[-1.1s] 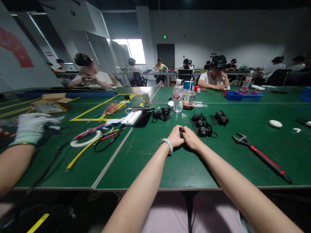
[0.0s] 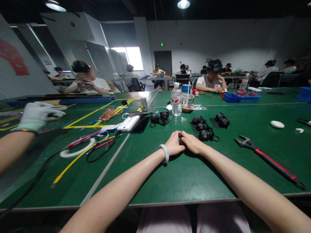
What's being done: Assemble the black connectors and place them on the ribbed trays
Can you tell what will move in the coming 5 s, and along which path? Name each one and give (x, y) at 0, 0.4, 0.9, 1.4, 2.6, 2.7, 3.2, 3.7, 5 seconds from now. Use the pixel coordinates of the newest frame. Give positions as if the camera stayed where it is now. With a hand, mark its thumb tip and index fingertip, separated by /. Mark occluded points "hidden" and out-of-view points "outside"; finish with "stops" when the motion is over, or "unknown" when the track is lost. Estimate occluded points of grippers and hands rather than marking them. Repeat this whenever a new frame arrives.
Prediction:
right hand: (183, 138)/(178, 137) (181, 138)/(178, 140) (182, 136)/(180, 142) (181, 136)/(181, 142) (184, 146)/(181, 139) (184, 146)/(181, 139) (184, 144)/(181, 140) (183, 142)/(181, 140) (184, 147)/(182, 139)

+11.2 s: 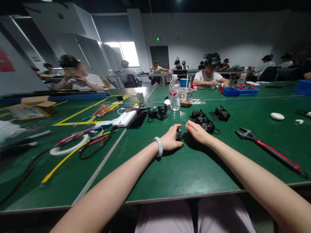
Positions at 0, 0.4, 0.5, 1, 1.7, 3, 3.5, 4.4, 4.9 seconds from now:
right hand: (187, 127)/(187, 131) (185, 134)/(189, 135) (186, 135)/(188, 135) (184, 141)/(182, 134) (183, 140)/(183, 135) (182, 138)/(180, 134) (184, 142)/(182, 134) (183, 139)/(180, 136) (182, 138)/(181, 136)

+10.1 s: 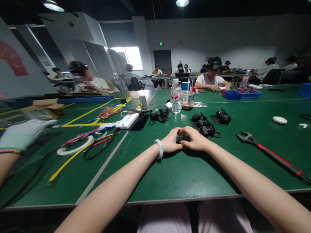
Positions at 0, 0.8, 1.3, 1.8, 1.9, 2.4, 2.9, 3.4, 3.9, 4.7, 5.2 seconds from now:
black connector: (180, 138) (180, 138) (179, 138) (178, 138) (179, 138) (178, 138) (178, 137) (179, 137) (178, 137) (171, 130) (166, 132)
red-handled adjustable wrench: (268, 152) (268, 152) (268, 152) (268, 152) (268, 152) (268, 152) (268, 152) (268, 152) (278, 157) (197, 117) (195, 134)
left hand: (182, 146)/(185, 131) (182, 146)/(185, 132) (183, 147)/(185, 131) (183, 148)/(184, 131) (183, 148)/(184, 131) (182, 146)/(183, 130) (181, 145)/(183, 129) (182, 147)/(183, 129) (182, 146)/(184, 130) (169, 135)/(178, 123) (166, 123)/(176, 123)
right hand: (182, 142)/(181, 136) (183, 142)/(182, 137) (183, 142)/(182, 136) (182, 140)/(181, 138) (182, 139)/(182, 138) (181, 138)/(180, 139) (182, 138)/(180, 137) (216, 128)/(222, 133) (251, 147)/(261, 144) (196, 119)/(193, 109) (189, 137)/(185, 127)

